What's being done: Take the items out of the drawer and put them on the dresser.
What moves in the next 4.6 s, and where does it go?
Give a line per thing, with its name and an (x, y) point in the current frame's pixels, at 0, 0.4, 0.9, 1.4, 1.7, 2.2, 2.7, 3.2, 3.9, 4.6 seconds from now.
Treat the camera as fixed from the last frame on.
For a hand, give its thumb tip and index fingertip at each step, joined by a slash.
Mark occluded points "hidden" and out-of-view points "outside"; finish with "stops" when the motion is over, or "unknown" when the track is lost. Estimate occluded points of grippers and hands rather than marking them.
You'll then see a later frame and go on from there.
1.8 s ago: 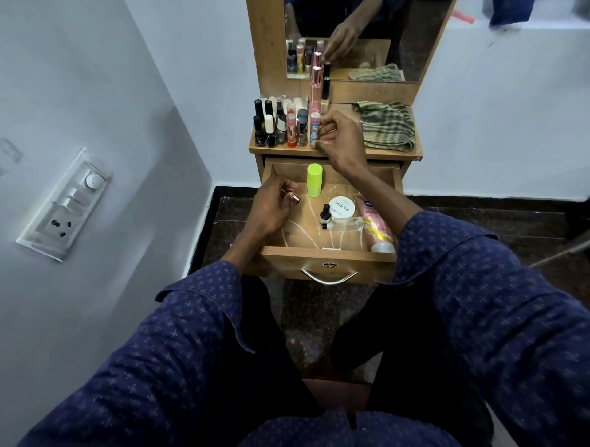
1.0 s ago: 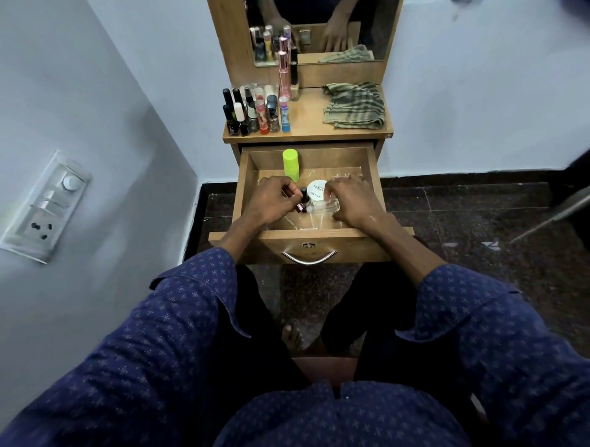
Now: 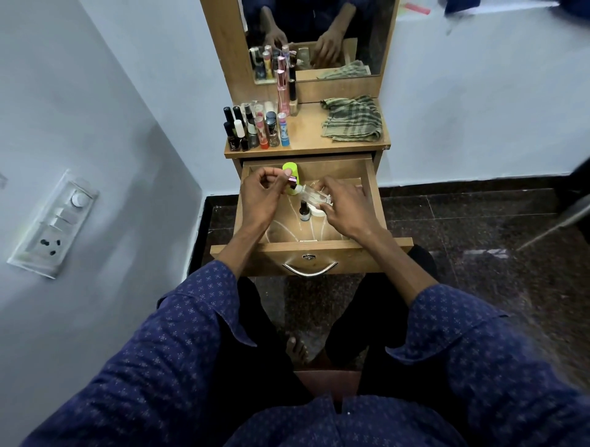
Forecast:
clear glass perfume bottle: (314, 196) (319, 189) (319, 186) (319, 189) (318, 144) (285, 108) stops
rose-gold perfume cap: (292, 182) (303, 181) (303, 175) (303, 175) (313, 123) (284, 94) (280, 91) stops
neon green bottle: (290, 172) (290, 172) (290, 172) (290, 172) (290, 172) (290, 172) (292, 172) (287, 180) (306, 126) (307, 108)
pale nail polish bottle with black cap: (304, 212) (304, 212) (304, 212) (304, 212) (304, 212) (304, 212) (304, 212) (306, 211) (324, 136) (319, 98)
left hand: (288, 171)/(284, 175) (304, 173)/(297, 175) (304, 161)/(303, 163) (299, 185)/(297, 154) (287, 186)/(287, 169) (287, 186)/(279, 171) (298, 171)/(284, 159) (293, 185)/(282, 172) (313, 132)/(308, 108) (305, 102)/(307, 88)
right hand: (321, 206)/(319, 189) (322, 201)/(322, 184) (323, 198)/(323, 181) (319, 199)/(321, 186) (318, 153)/(327, 142) (290, 124)/(291, 114) (307, 130)/(304, 123) (301, 213)/(304, 200) (321, 137)/(325, 132) (319, 100)/(319, 95)

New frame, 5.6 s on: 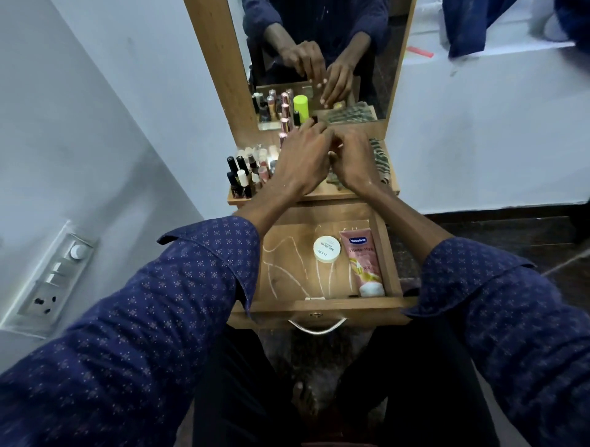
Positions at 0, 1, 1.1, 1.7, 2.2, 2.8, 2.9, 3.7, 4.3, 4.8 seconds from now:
round white cream jar: (326, 249) (331, 256) (333, 257) (324, 250) (318, 239) (318, 217) (321, 212) (312, 187) (311, 184) (307, 185)
small peach nail polish bottle: hidden hidden hidden hidden hidden (339, 211) (345, 194) (316, 166) stops
left hand: (325, 152)/(331, 140) (331, 272)/(330, 246) (330, 270)/(330, 245) (328, 268)/(320, 237) (323, 259)/(314, 227) (324, 229)/(309, 210) (326, 226)/(312, 209) (304, 206)/(308, 194) (305, 201)/(307, 190) (343, 239)/(340, 233)
right hand: (334, 154)/(323, 147) (360, 292)/(347, 300) (361, 291)/(347, 299) (353, 296)/(344, 298) (351, 298)/(344, 297) (349, 206)/(349, 195) (346, 196)/(349, 183) (322, 166)/(318, 158) (311, 170)/(317, 155) (349, 188)/(352, 188)

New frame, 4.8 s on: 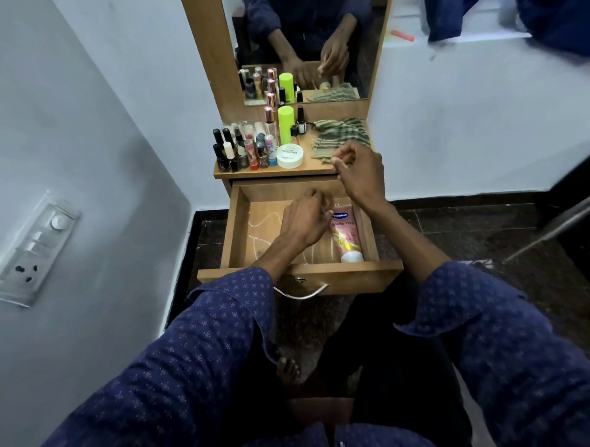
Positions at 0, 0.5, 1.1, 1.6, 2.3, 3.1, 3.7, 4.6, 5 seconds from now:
pink Vaseline lotion tube: (346, 234) (353, 245) (357, 239) (314, 220) (272, 207) (325, 107) (331, 95) (311, 103) (308, 117)
left hand: (327, 210)/(325, 205) (339, 226)/(336, 217) (349, 219)/(344, 229) (316, 216)/(307, 217) (270, 221)/(265, 211) (309, 157)/(314, 117) (315, 152)/(322, 113) (304, 147)/(304, 111) (285, 177)/(294, 165)
right hand: (333, 160)/(336, 160) (355, 212)/(349, 210) (360, 213)/(353, 210) (340, 248)/(350, 246) (272, 250)/(274, 242) (317, 143)/(332, 109) (312, 131)/(332, 101) (310, 140)/(320, 107) (336, 153)/(344, 135)

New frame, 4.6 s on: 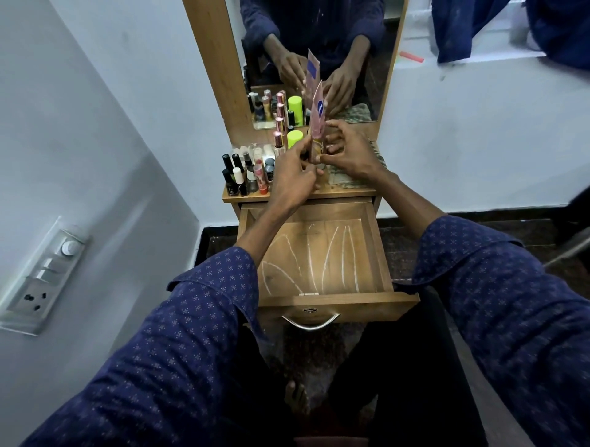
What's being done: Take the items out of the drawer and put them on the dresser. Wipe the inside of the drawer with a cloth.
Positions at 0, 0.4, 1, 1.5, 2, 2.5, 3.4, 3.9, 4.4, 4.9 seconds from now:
pink Vaseline lotion tube: (317, 124) (314, 140) stops
green checked cloth: (350, 175) (345, 165) (335, 235) (271, 246) (284, 280) (276, 279) (301, 247) (326, 247) (340, 258) (357, 284)
left hand: (310, 168)/(310, 132) (291, 199)/(300, 186) (255, 255)/(250, 226) (258, 260)/(249, 228) (261, 242)/(248, 228) (260, 249)/(246, 229) (265, 257)/(243, 228) (270, 261)/(247, 229) (268, 256)/(248, 227) (264, 252)/(248, 227)
right hand: (316, 160)/(326, 127) (342, 171)/(350, 153) (348, 235)/(346, 219) (288, 249)/(280, 235) (278, 270)/(275, 264) (287, 290)/(274, 290) (312, 242)/(304, 240) (333, 234)/(331, 231) (343, 237)/(343, 235) (353, 273)/(356, 274)

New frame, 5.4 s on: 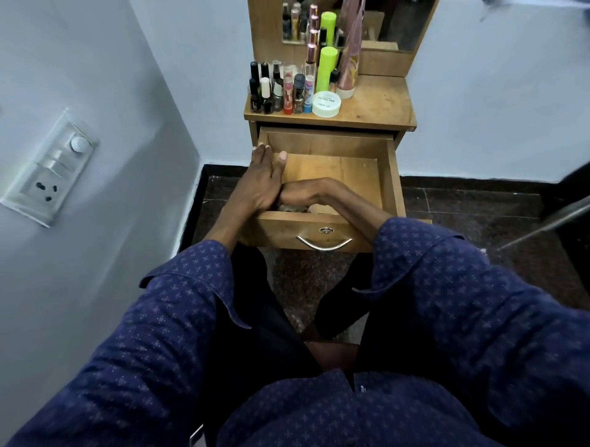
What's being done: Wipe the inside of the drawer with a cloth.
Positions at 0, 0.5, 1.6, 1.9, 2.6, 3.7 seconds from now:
green checked cloth: (293, 206) (363, 207) (325, 205) (360, 207) (264, 179) (272, 146)
left hand: (283, 155)/(268, 147) (277, 148)/(269, 142) (284, 153)/(269, 143) (288, 153)/(268, 141) (233, 125)/(247, 140) (253, 125)/(257, 137)
right hand: (291, 209)/(293, 214) (348, 206)/(363, 199) (330, 195)/(328, 210) (360, 200)/(361, 211) (273, 195)/(261, 177) (268, 145)/(272, 140)

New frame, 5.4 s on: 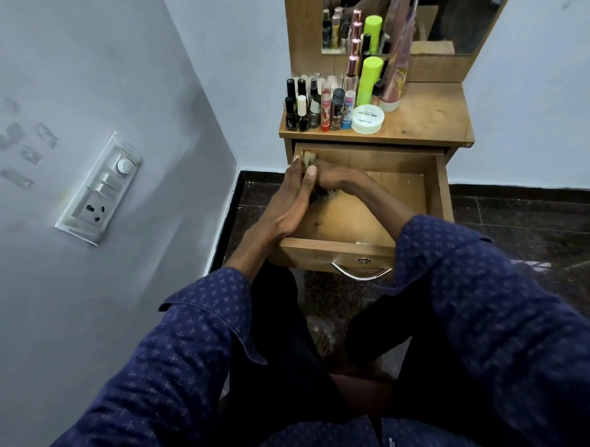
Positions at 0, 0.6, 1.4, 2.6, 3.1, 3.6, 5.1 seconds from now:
green checked cloth: (316, 180) (324, 158) (337, 156) (370, 161) (396, 171) (346, 166) (316, 168)
left hand: (312, 166)/(300, 155) (314, 169)/(302, 152) (308, 203)/(298, 164) (308, 213)/(293, 171) (311, 211)/(299, 169) (317, 220)/(294, 169) (321, 223)/(299, 168)
right hand: (303, 178)/(300, 181) (322, 160)/(313, 169) (342, 172)/(343, 162) (354, 169)/(353, 163) (394, 166)/(384, 162) (336, 161)/(333, 158) (322, 156)/(315, 152)

